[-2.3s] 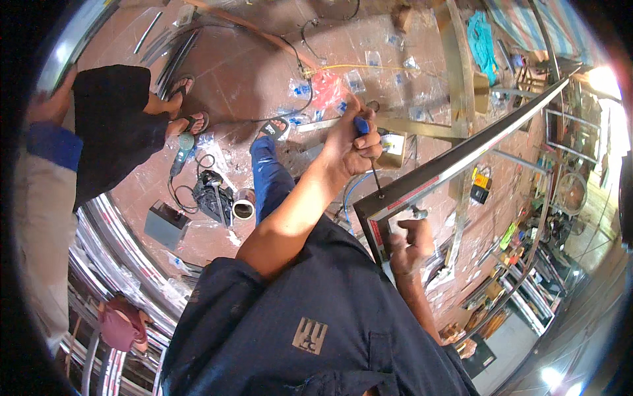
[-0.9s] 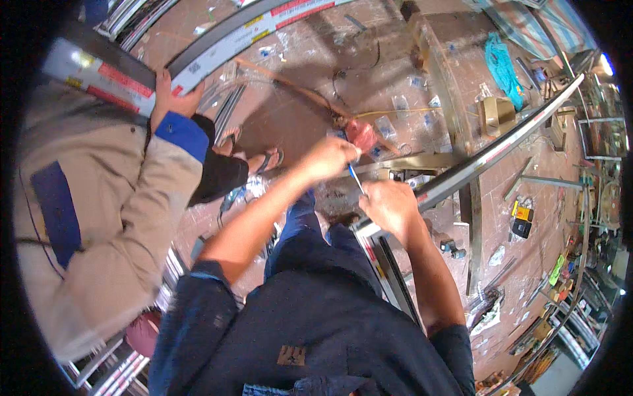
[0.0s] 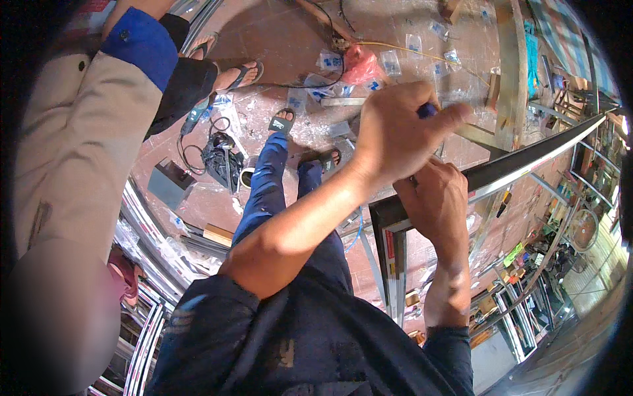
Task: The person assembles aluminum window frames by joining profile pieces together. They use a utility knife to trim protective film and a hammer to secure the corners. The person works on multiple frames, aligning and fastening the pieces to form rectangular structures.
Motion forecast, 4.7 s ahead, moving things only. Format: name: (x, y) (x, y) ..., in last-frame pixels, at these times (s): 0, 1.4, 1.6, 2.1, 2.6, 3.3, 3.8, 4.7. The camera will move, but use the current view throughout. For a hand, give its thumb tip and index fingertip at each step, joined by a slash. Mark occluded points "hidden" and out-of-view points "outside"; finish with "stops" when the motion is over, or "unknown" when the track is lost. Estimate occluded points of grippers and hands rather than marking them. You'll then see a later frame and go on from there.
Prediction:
blue T-handle hex key: (423, 124) (382, 143) (382, 122) (400, 139) (400, 136) (399, 133) (398, 147) (384, 141)
left hand: (442, 105)/(421, 125) (399, 136)/(380, 101) (435, 108)/(391, 85) (403, 81)/(403, 123) (373, 132)/(348, 98) (441, 135)/(409, 120) (409, 81)/(405, 137) (434, 139)/(386, 112)
right hand: (399, 172)/(413, 177) (395, 171)/(399, 167) (390, 168)/(394, 166) (398, 180)/(410, 182) (389, 171)/(393, 166) (399, 176)/(409, 181) (446, 165)/(451, 166) (527, 144)/(524, 141)

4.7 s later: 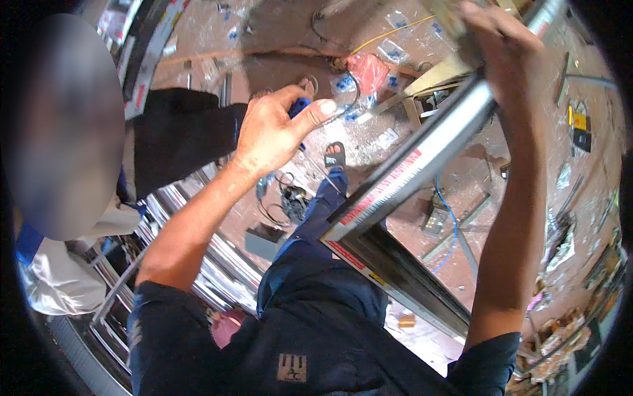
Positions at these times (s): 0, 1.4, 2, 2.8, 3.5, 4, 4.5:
blue T-handle hex key: (303, 144) (286, 138) (306, 121) (300, 141) (283, 130) (325, 121) (334, 119)
left hand: (339, 109)/(308, 115) (325, 110)/(277, 131) (305, 145)/(313, 118) (345, 143)/(291, 121) (323, 102)/(280, 112) (357, 112)/(323, 95) (360, 115)/(338, 84)
right hand: (471, 15)/(473, 18) (492, 13)/(485, 31) (511, 10)/(506, 19) (495, 26)/(488, 16) outside/(484, 24) (504, 15)/(501, 8) (518, 17)/(515, 26)

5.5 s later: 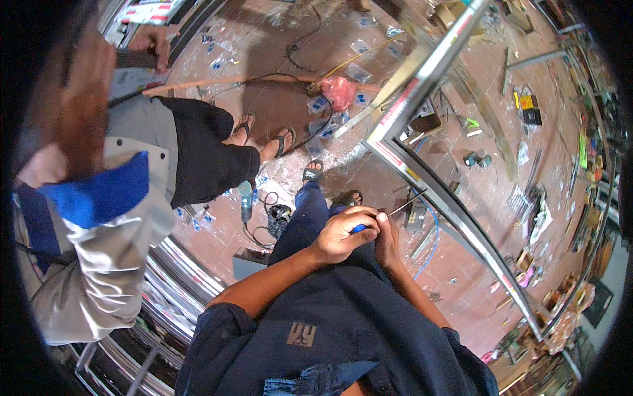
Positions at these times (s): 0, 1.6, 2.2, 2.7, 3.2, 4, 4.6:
blue T-handle hex key: (374, 222) (329, 191) (331, 193) (333, 200) (348, 227) (361, 230) (342, 217)
left hand: (375, 234)/(374, 227) (322, 188)/(327, 192) (325, 190)/(330, 203) (325, 197)/(332, 204) (337, 211)/(345, 215) (371, 231)/(376, 220) (333, 222)/(347, 217)
right hand: (380, 215)/(367, 215) (357, 159)/(352, 157) (357, 158)/(353, 152) (360, 161)/(357, 153) (379, 175)/(377, 167) (414, 197)/(407, 183) (364, 177)/(355, 174)

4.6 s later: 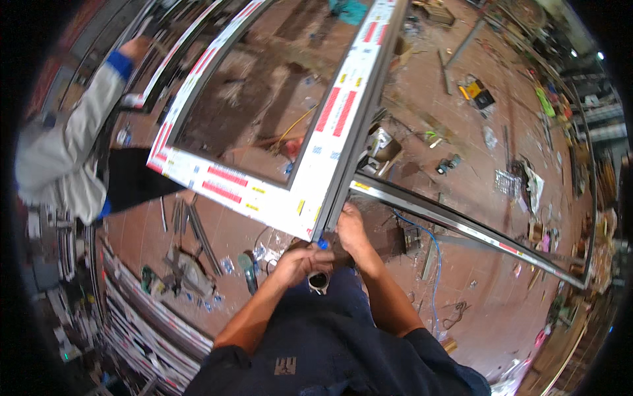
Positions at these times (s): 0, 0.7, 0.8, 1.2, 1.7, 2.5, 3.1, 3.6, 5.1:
blue T-handle hex key: (324, 243) (333, 244) (325, 239) hidden hidden (306, 230) (305, 220) (314, 244) (314, 248)
left hand: (316, 247)/(329, 242) (336, 253)/(338, 246) (327, 246)/(328, 239) (307, 229)/(305, 225) (334, 227)/(333, 228) (317, 237)/(318, 228) (314, 230)/(315, 216) (317, 256)/(319, 245) (312, 264)/(323, 252)
right hand: (332, 204)/(324, 205) (336, 213)/(334, 208) (343, 211)/(340, 209) (311, 234)/(311, 228) (307, 224)/(303, 225) (322, 211)/(321, 214) (335, 227)/(333, 222) (304, 243)/(326, 243) (319, 262)/(315, 262)

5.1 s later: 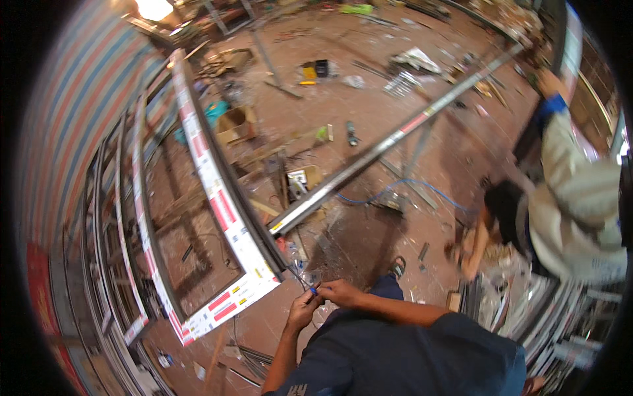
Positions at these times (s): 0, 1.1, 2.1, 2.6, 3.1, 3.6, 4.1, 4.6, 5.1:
blue T-handle hex key: (309, 287) (523, 231) (584, 181) (581, 130) (558, 82) (539, 55) (529, 48) (522, 44) (523, 51)
left hand: (320, 297)/(320, 283) (453, 219)/(455, 218) (578, 165)/(577, 165) (573, 118)/(572, 121) (552, 69)/(552, 73) (525, 55)/(524, 59) (519, 51)/(518, 53) (530, 52)/(525, 51) (518, 46)/(511, 44)
right hand: (318, 291)/(319, 294) (524, 227)/(518, 223) (587, 182)/(584, 179) (582, 131)/(579, 129) (558, 84)/(555, 83) (541, 57)/(539, 55) (531, 49)/(528, 47) (523, 44)/(520, 45) (525, 51)/(523, 52)

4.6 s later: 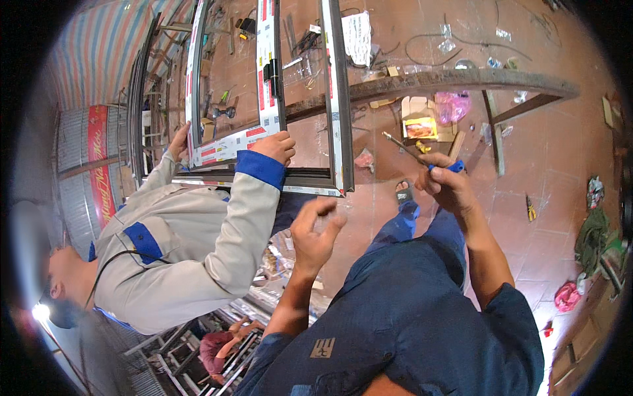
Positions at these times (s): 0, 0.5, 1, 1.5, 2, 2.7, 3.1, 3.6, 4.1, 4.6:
blue T-handle hex key: (427, 163) (412, 184) (391, 184) (372, 141) (388, 182) (394, 182) (394, 183) (394, 182) (394, 180) (401, 174)
left hand: (345, 215)/(328, 197) (347, 158)/(333, 133) (340, 155)/(330, 142) (335, 152)/(323, 133) (329, 161)/(321, 142) (330, 174)/(324, 164) (383, 172)/(393, 176) (375, 169)/(385, 169) (371, 170)/(381, 172) (370, 164)/(379, 168)
right hand: (434, 173)/(418, 159) (413, 191)/(401, 182) (393, 191)/(383, 183) (363, 136)/(369, 143) (385, 167)/(391, 186) (395, 162)/(383, 174) (399, 163)/(391, 177) (411, 196)/(402, 174) (405, 178)/(408, 169) (414, 166)/(410, 172)

